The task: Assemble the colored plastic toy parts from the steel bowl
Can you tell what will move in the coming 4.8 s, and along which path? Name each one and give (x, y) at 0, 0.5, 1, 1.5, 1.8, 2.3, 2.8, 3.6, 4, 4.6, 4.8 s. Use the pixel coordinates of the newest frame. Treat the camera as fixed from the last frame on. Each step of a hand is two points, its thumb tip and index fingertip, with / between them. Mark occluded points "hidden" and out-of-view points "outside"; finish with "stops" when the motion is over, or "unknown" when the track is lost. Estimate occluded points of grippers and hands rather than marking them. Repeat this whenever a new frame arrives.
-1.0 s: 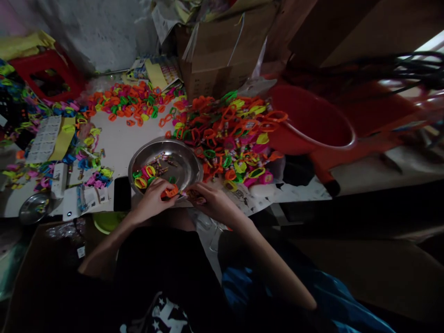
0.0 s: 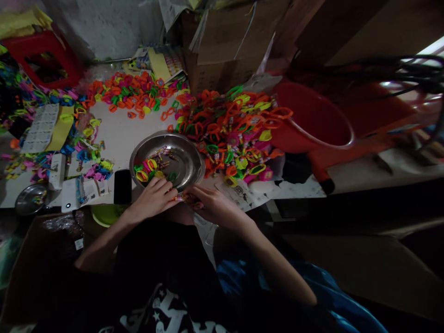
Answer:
orange plastic toy part: (174, 198) (172, 201) (177, 216) hidden hidden hidden hidden hidden hidden hidden hidden
orange plastic toy part: (164, 185) (164, 185) (164, 185) (164, 185) (164, 188) (176, 182) (173, 188) (175, 198) (174, 218) (275, 149) (313, 124)
handful of small beaded connectors: (191, 201) (187, 203) (198, 210) (240, 169) (209, 180) (196, 187) (193, 195) (184, 201) (193, 216) (262, 168) (225, 178)
left hand: (179, 199)/(173, 195) (175, 202)/(169, 200) (169, 199)/(166, 193) (161, 183)/(166, 184) (165, 184)/(166, 181) (180, 188)/(176, 184) (180, 193)/(173, 188) (175, 196)/(176, 194) (179, 214)/(179, 206) (171, 177)/(173, 179) (179, 178)/(179, 177)
right hand: (193, 202)/(184, 199) (187, 207)/(179, 201) (199, 212)/(191, 211) (230, 168)/(235, 159) (202, 181)/(203, 176) (191, 190)/(190, 185) (189, 196)/(183, 188) (187, 203)/(178, 196) (193, 221)/(190, 221) (247, 166)/(253, 162) (217, 177)/(219, 176)

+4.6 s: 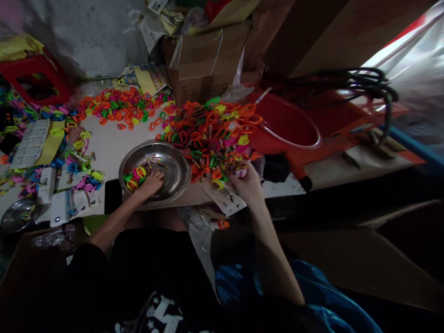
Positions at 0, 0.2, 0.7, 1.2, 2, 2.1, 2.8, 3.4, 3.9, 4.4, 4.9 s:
orange plastic toy part: (248, 155) (276, 132) stops
green plastic toy part: (163, 183) (164, 183) (167, 188) (164, 193) (158, 199) (157, 199) (148, 198) (150, 205) (159, 217) hidden hidden
yellow plastic toy part: hidden hidden hidden hidden (148, 182) (148, 182) (148, 182) (148, 182) (148, 182) (148, 182) (158, 186)
handful of small beaded connectors: (238, 171) (207, 183) (187, 194) (186, 195) (179, 197) (179, 196) (171, 200) (172, 207) (178, 210) (240, 164) (186, 187)
left hand: (161, 185)/(162, 186) (167, 185)/(167, 184) (172, 191)/(172, 187) (168, 195)/(169, 192) (166, 200)/(162, 197) (164, 200)/(161, 198) (156, 203)/(156, 193) (160, 208)/(158, 200) (165, 219)/(164, 213) (147, 185)/(151, 178) (163, 190)/(157, 188)
right hand: (224, 170)/(230, 166) (199, 182)/(202, 181) (184, 196)/(179, 191) (183, 197)/(177, 192) (177, 200)/(170, 196) (174, 199)/(168, 196) (171, 203)/(161, 196) (171, 210)/(164, 203) (179, 214)/(176, 216) (220, 157)/(223, 156) (174, 192)/(176, 186)

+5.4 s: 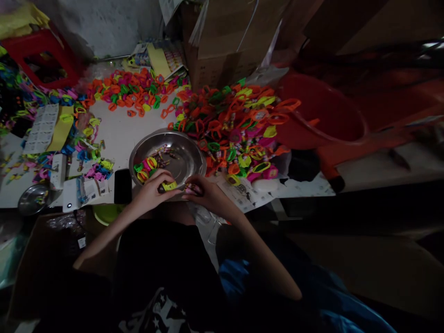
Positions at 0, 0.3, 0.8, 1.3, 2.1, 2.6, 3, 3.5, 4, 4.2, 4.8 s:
yellow plastic toy part: (169, 186) (170, 189) (176, 194) (178, 194) (172, 202) (171, 206) (171, 209) (171, 212) hidden hidden hidden
green plastic toy part: hidden hidden hidden (153, 175) (153, 175) (153, 175) (153, 175) (153, 175) (153, 175) (153, 175) (153, 166)
handful of small beaded connectors: (192, 190) (188, 194) (189, 196) (188, 196) (186, 206) (186, 206) (186, 207) (186, 208) (187, 206) (186, 207) hidden
left hand: (179, 192)/(174, 185) (178, 195)/(175, 187) (176, 196)/(177, 189) (175, 197)/(178, 191) (172, 216)/(176, 206) (177, 221)/(177, 210) (177, 221)/(177, 212) (171, 213)/(171, 205) (171, 209)/(171, 205) (172, 217)/(170, 210) (154, 176)/(151, 169)
right hand: (182, 197)/(186, 185) (180, 202)/(183, 191) (181, 202)/(184, 201) (178, 208)/(181, 204) (176, 219)/(186, 224) (174, 222)/(187, 229) (174, 220)/(184, 227) (178, 216)/(180, 215) (177, 212)/(181, 211) (175, 214)/(180, 216) (241, 155)/(239, 161)

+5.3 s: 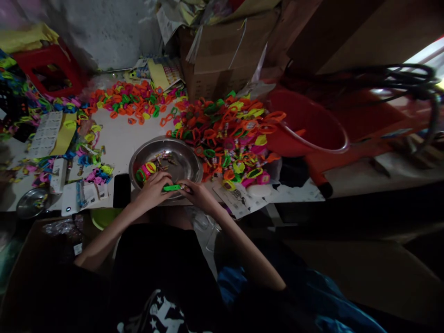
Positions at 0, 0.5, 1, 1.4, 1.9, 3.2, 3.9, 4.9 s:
green plastic toy part: (171, 188) (164, 195) (166, 198) (166, 199) hidden (188, 202) hidden hidden
yellow plastic toy part: hidden hidden hidden hidden (149, 186) (149, 186) (162, 188) (157, 196)
left hand: (174, 191)/(171, 187) (172, 199)/(165, 194) (172, 203)/(168, 196) (173, 204)/(168, 196) (173, 206)/(169, 201) (146, 187)/(148, 182) (162, 191)/(157, 190) (162, 200)/(163, 195)
right hand: (179, 190)/(176, 186) (178, 199)/(177, 195) (175, 206)/(175, 202) (175, 205)/(174, 201) (175, 208)/(173, 205) (202, 193)/(198, 194) (175, 196)/(173, 190) (172, 201)/(168, 198)

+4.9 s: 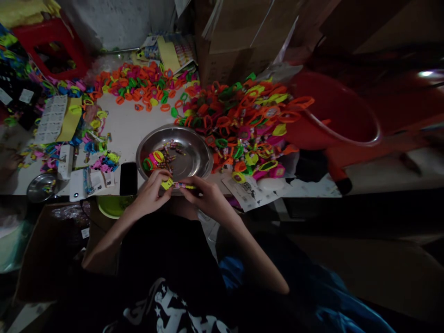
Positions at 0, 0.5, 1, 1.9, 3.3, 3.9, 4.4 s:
yellow plastic toy part: (167, 184) (167, 191) (166, 195) (164, 198) hidden hidden hidden
pile of colorful plastic toys: (241, 127) (241, 127) (241, 127) (241, 127) (232, 122) (230, 129) (234, 128)
left hand: (171, 189)/(172, 183) (171, 196)/(170, 191) (176, 198)/(169, 192) (171, 197)/(168, 196) (147, 183)/(148, 177) (146, 178)/(149, 174) (154, 163)/(158, 158)
right hand: (182, 190)/(178, 186) (179, 193)/(177, 194) (180, 193)/(178, 197) (175, 189)/(175, 197) (232, 92)/(243, 80) (232, 67)/(234, 58) unknown

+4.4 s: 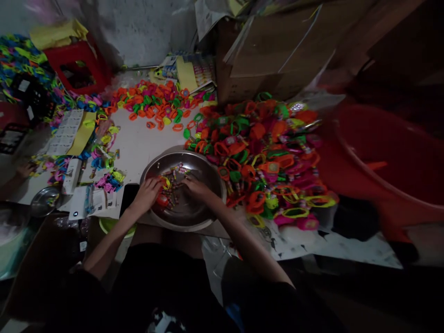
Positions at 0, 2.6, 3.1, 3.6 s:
yellow and orange toy parts: (164, 189) (170, 209) stops
small bunch of beaded pins: hidden (174, 173) (179, 173) (187, 174)
left hand: (159, 191)/(164, 185) (177, 217)/(174, 215) stops

